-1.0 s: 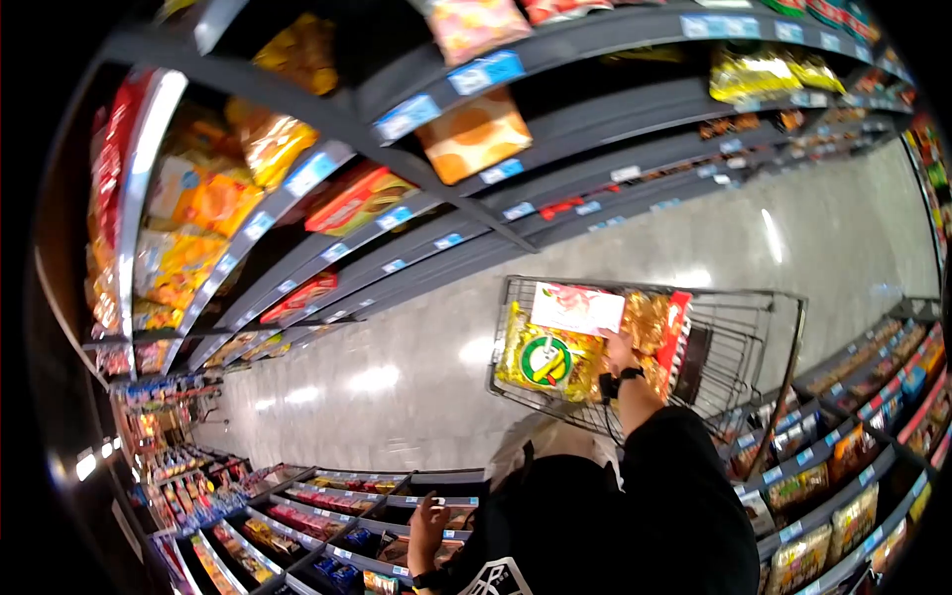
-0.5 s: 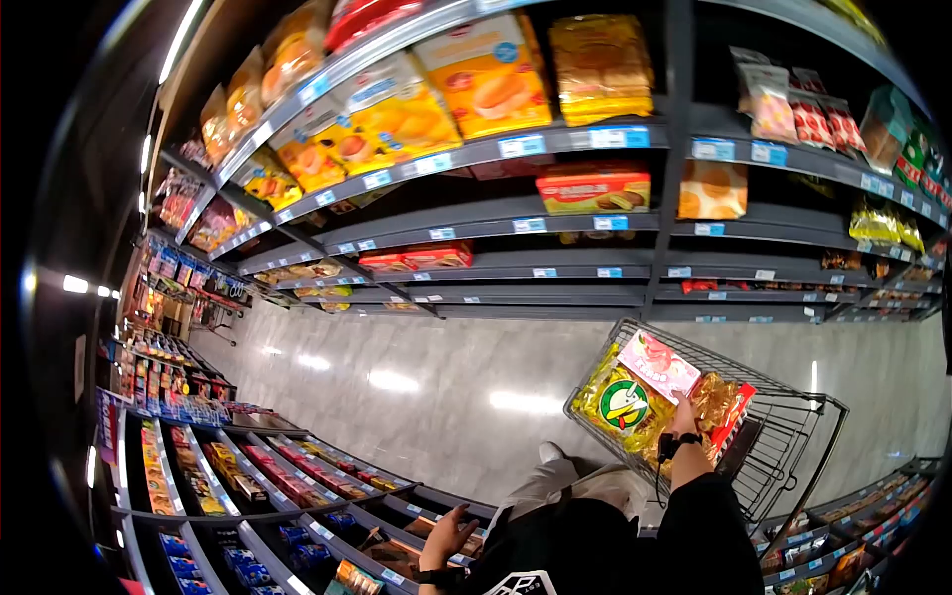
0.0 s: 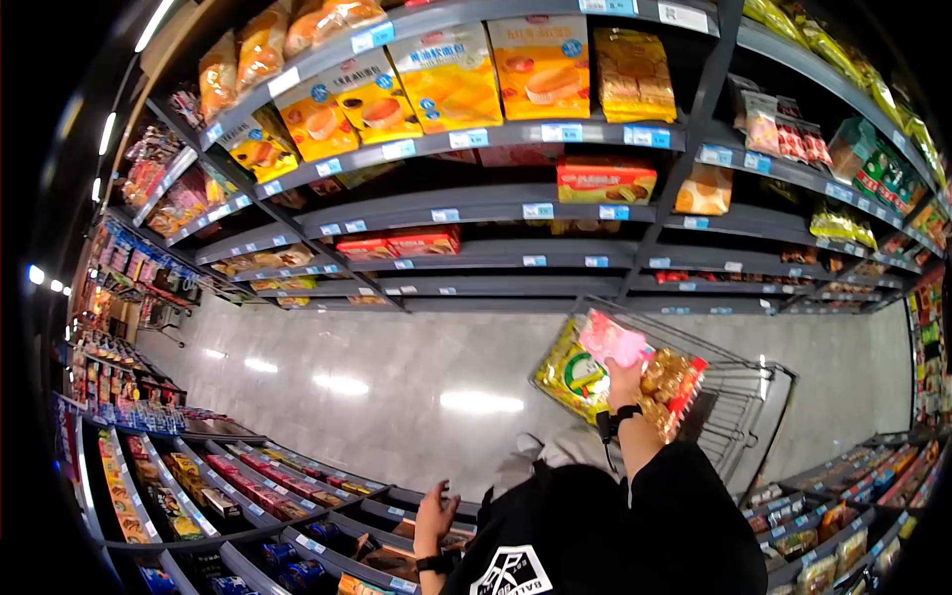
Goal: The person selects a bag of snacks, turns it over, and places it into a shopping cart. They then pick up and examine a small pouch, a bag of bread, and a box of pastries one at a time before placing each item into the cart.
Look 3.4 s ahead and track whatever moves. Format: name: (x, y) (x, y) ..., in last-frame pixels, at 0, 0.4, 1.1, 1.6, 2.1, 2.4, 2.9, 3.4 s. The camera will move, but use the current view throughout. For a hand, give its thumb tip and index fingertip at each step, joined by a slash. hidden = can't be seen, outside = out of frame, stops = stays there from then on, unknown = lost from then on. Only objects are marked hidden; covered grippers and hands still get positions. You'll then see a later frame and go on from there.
pink box of peach pastries: (613, 341) (573, 388) (564, 387) (559, 385) (412, 407) (372, 404) (382, 401) (335, 357)
left hand: (459, 495)/(448, 480) (513, 439)/(499, 407) (504, 396)/(496, 373) (486, 404)/(484, 381) (458, 391)/(500, 387) (413, 397)/(439, 384) (334, 422)/(344, 406) (313, 400)/(285, 390)
right hand: (609, 355)/(631, 349) (584, 409)/(601, 365) (632, 368)/(645, 334) (625, 364)/(626, 332) (542, 477)/(511, 421) (496, 416)/(487, 385) (407, 384)/(416, 349) (368, 341)/(359, 290)

